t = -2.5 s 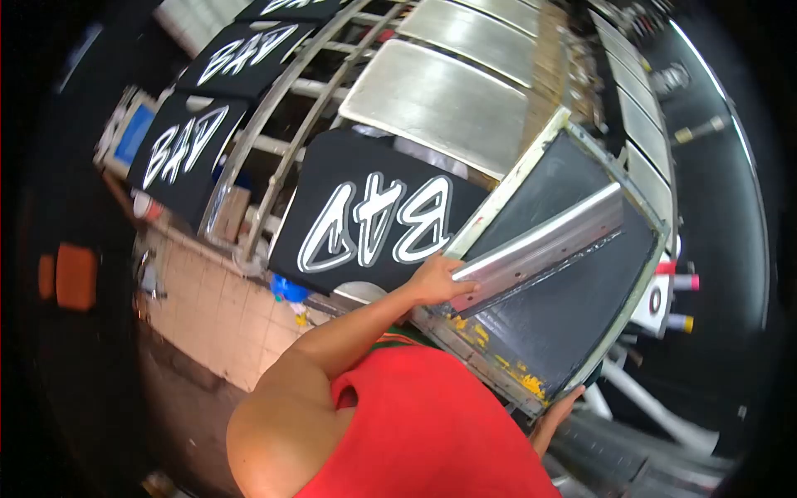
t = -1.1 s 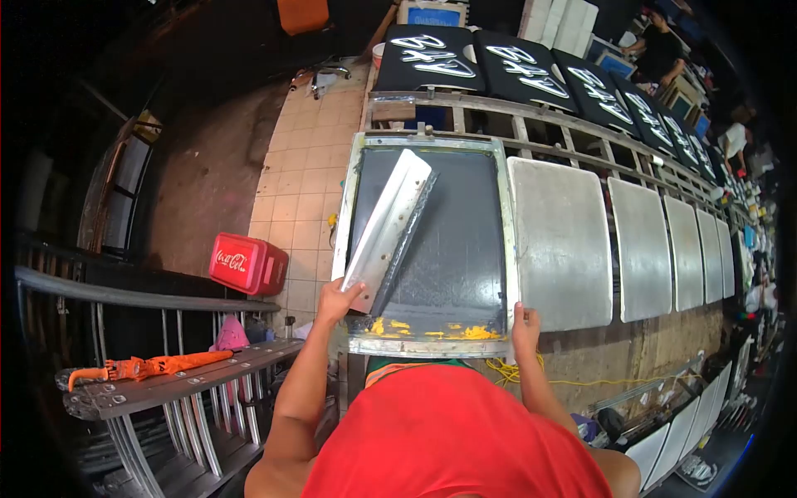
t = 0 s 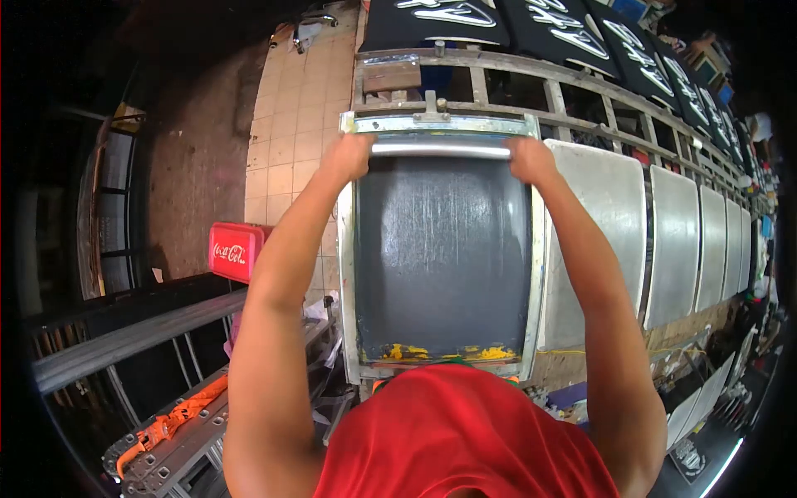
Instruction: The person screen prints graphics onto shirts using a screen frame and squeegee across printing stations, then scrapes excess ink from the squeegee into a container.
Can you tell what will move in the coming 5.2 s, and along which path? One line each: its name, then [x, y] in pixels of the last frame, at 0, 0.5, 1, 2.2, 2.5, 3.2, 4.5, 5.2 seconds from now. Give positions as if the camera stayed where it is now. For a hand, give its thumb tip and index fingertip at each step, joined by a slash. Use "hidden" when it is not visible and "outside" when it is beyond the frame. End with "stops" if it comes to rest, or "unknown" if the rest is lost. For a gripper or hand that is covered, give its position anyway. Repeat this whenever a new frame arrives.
aluminum squeegee: [441, 149] [439, 352] [444, 165] [442, 344] [444, 235] [441, 347] [393, 281] [337, 288]
left hand: [360, 151]/[375, 135] [366, 355]/[375, 329] [367, 163]/[377, 145] [367, 351]/[376, 324] [360, 242]/[372, 214] [368, 354]/[377, 330] [354, 349]/[341, 340] [336, 350]/[330, 344]
right hand: [516, 154]/[505, 143] [512, 359]/[504, 335] [519, 170]/[508, 155] [517, 348]/[506, 327] [523, 241]/[509, 219] [514, 352]/[505, 332] [536, 343]/[552, 325] [461, 334]/[456, 318]

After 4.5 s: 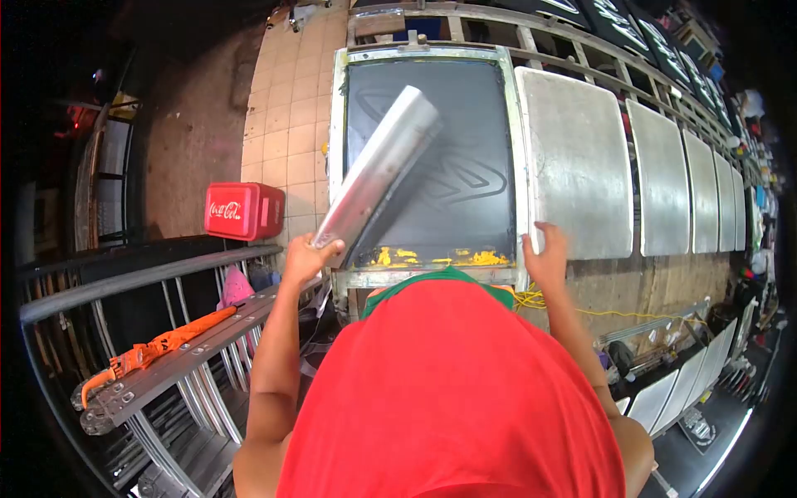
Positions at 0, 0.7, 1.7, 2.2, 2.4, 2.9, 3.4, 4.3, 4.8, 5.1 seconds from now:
screen printing frame with gray mesh: [431, 166] [431, 166] [436, 167] [438, 165] [437, 167] [581, 214] [610, 326] [579, 205] [673, 263] [700, 301]
aluminum squeegee: [379, 174] [325, 176] [334, 168] [336, 168] [339, 167] [546, 192] [616, 289] [580, 164] [704, 246] [723, 269]
left hand: [339, 243]/[326, 241] [320, 240]/[315, 241] [336, 227]/[336, 225] [337, 228]/[339, 226] [338, 230]/[339, 227] [489, 252]/[485, 244] [551, 311]/[545, 288] [535, 249]/[521, 228] [672, 298]/[666, 283] [703, 288]/[697, 282]
right hand: [526, 234]/[540, 215] [448, 229]/[442, 213] [529, 241]/[530, 250] [527, 239]/[530, 248] [529, 238]/[531, 249] [609, 344]/[603, 332] [576, 427]/[569, 414] [602, 335]/[583, 330] [648, 364]/[639, 360] [668, 375]/[663, 369]

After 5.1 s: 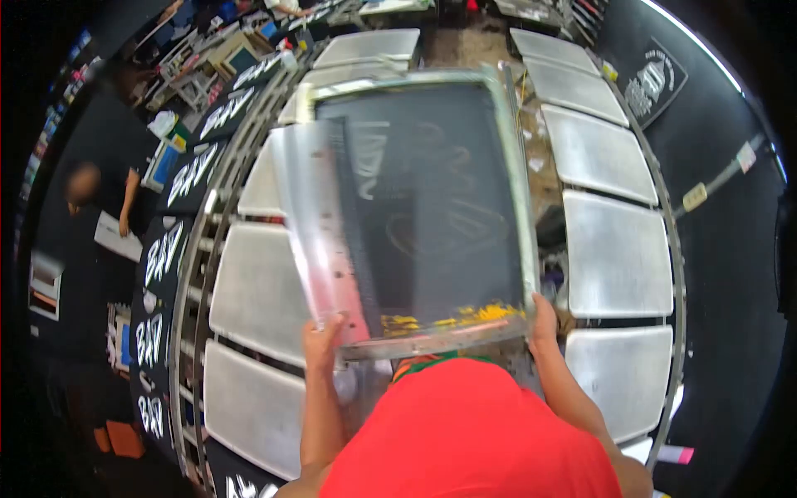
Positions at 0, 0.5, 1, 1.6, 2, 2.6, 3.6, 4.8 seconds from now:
screen printing frame with gray mesh: [421, 214] [472, 99] [384, 70] [343, 85] stops
aluminum squeegee: [323, 230] [420, 84] [360, 70] [334, 84] [365, 22] outside outside [273, 0]
ink spatula with wooden handle: hidden [306, 27] [306, 27] [306, 27] [306, 27] hidden outside [276, 2]
left hand: [340, 314]/[340, 310] [406, 124]/[404, 132] [379, 88]/[377, 98] [362, 82]/[360, 96] [381, 23]/[379, 28] outside outside outside
right hand: [537, 290]/[527, 291] [555, 168]/[545, 174] [453, 49]/[458, 59] [399, 48]/[400, 53] [422, 13]/[421, 15] outside outside outside/[264, 1]

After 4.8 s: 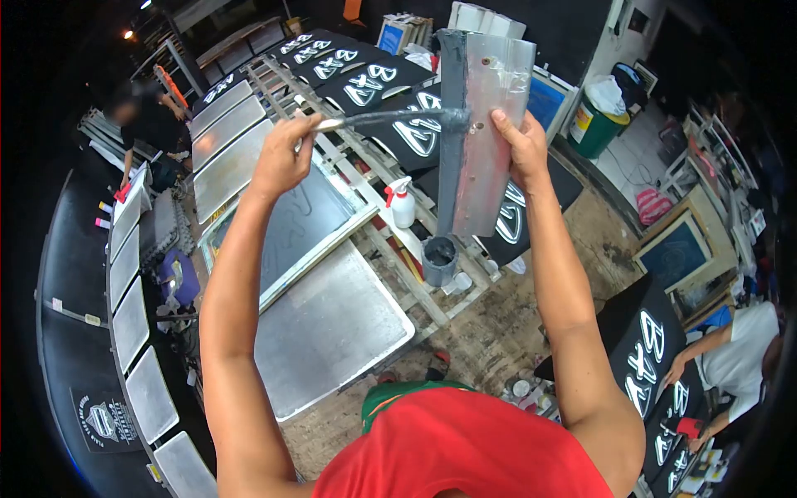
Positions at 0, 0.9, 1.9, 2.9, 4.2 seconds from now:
aluminum squeegee: [482, 132] [461, 164] [447, 173] [520, 184] [270, 180]
ink spatula with wooden handle: [389, 118] [401, 231] [425, 258] [417, 251] hidden
left hand: [310, 130]/[320, 113] [351, 227]/[364, 217] [411, 254]/[418, 245] [413, 274]/[403, 238] [118, 296]/[84, 281]
right hand: [496, 107]/[490, 101] [468, 144]/[473, 138] [455, 170]/[465, 160] [521, 193]/[534, 179] [263, 188]/[286, 154]

